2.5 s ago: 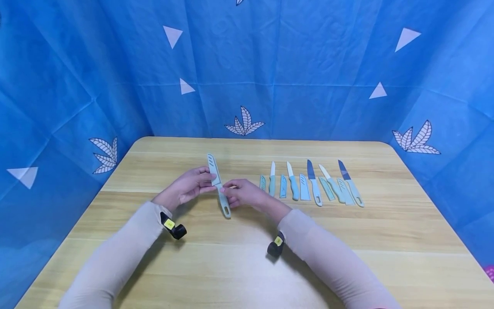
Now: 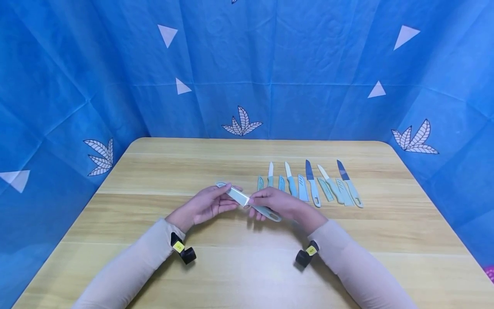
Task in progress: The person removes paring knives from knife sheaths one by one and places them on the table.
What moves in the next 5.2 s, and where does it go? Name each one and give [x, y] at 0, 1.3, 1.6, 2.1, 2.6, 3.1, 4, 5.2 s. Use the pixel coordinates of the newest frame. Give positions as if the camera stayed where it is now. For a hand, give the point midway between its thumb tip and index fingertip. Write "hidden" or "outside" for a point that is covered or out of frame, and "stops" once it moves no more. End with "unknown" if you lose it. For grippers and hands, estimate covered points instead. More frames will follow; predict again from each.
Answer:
paring knife with mint green handle: [249, 202] [255, 206] [256, 207] [257, 209] [259, 209] [260, 209] [263, 210] [265, 209]
mint green knife sheath: [234, 193] [238, 200] [240, 201] stops
left hand: [231, 188] [235, 192] stops
right hand: [244, 205] [250, 210] [251, 211] [253, 213] [255, 213] [256, 213] [259, 214] [262, 214]

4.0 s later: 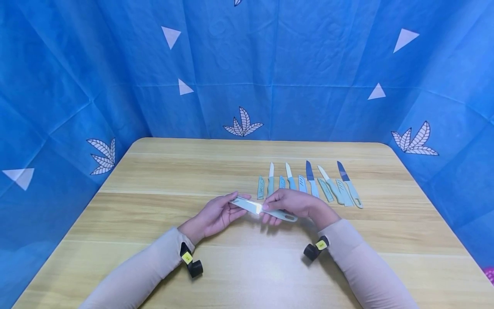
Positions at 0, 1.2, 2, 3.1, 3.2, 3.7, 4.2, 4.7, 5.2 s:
paring knife with mint green handle: [263, 209] [265, 209] [270, 211] [273, 210] [274, 210] [276, 209] [277, 209] [280, 208] [284, 208]
right hand: [260, 213] [263, 213] [267, 215] [271, 215] [272, 215] [273, 215] [275, 214] [278, 213] [282, 213]

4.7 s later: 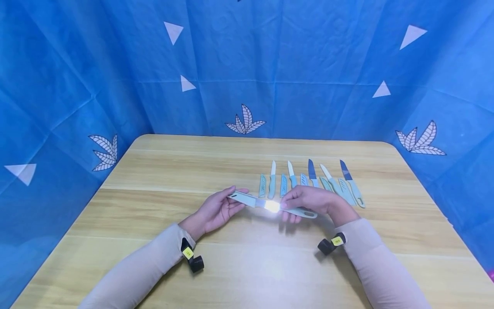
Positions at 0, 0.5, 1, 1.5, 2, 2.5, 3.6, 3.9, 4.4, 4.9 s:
paring knife with mint green handle: [282, 207] [285, 208] [287, 209] [290, 208] [293, 206] [296, 201] [290, 190] [288, 188] [281, 183] [276, 180]
mint green knife sheath: [243, 198] [243, 198] [242, 197] [240, 195] [237, 192] [237, 191] [233, 188] [232, 187] [231, 182] [232, 178]
left hand: [236, 189] [236, 188] [235, 188] [234, 185] [230, 182] [229, 182] [228, 180] [227, 179] [227, 174] [227, 171]
right hand: [279, 212] [283, 213] [285, 214] [287, 212] [291, 210] [292, 205] [287, 193] [283, 190] [277, 185] [271, 181]

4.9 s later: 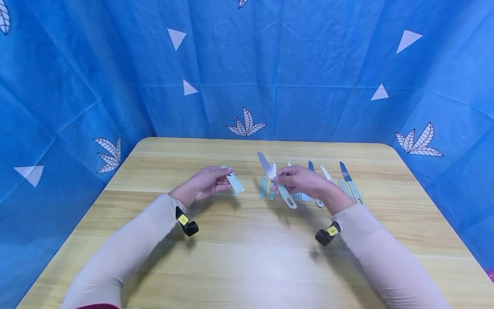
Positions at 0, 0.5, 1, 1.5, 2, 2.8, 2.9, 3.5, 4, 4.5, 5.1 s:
paring knife with mint green handle: [276, 180] [274, 176] [271, 174] [266, 174] [262, 173] [258, 173] [258, 174] [254, 174] stops
left hand: [228, 172] [230, 170] [232, 169] [232, 169] [232, 166] [234, 167] [234, 167] [237, 170] [238, 175] stops
right hand: [272, 181] [268, 176] [266, 174] [260, 173] [258, 173] [254, 172] [254, 172] [250, 173] [248, 175] [248, 177] [249, 179]

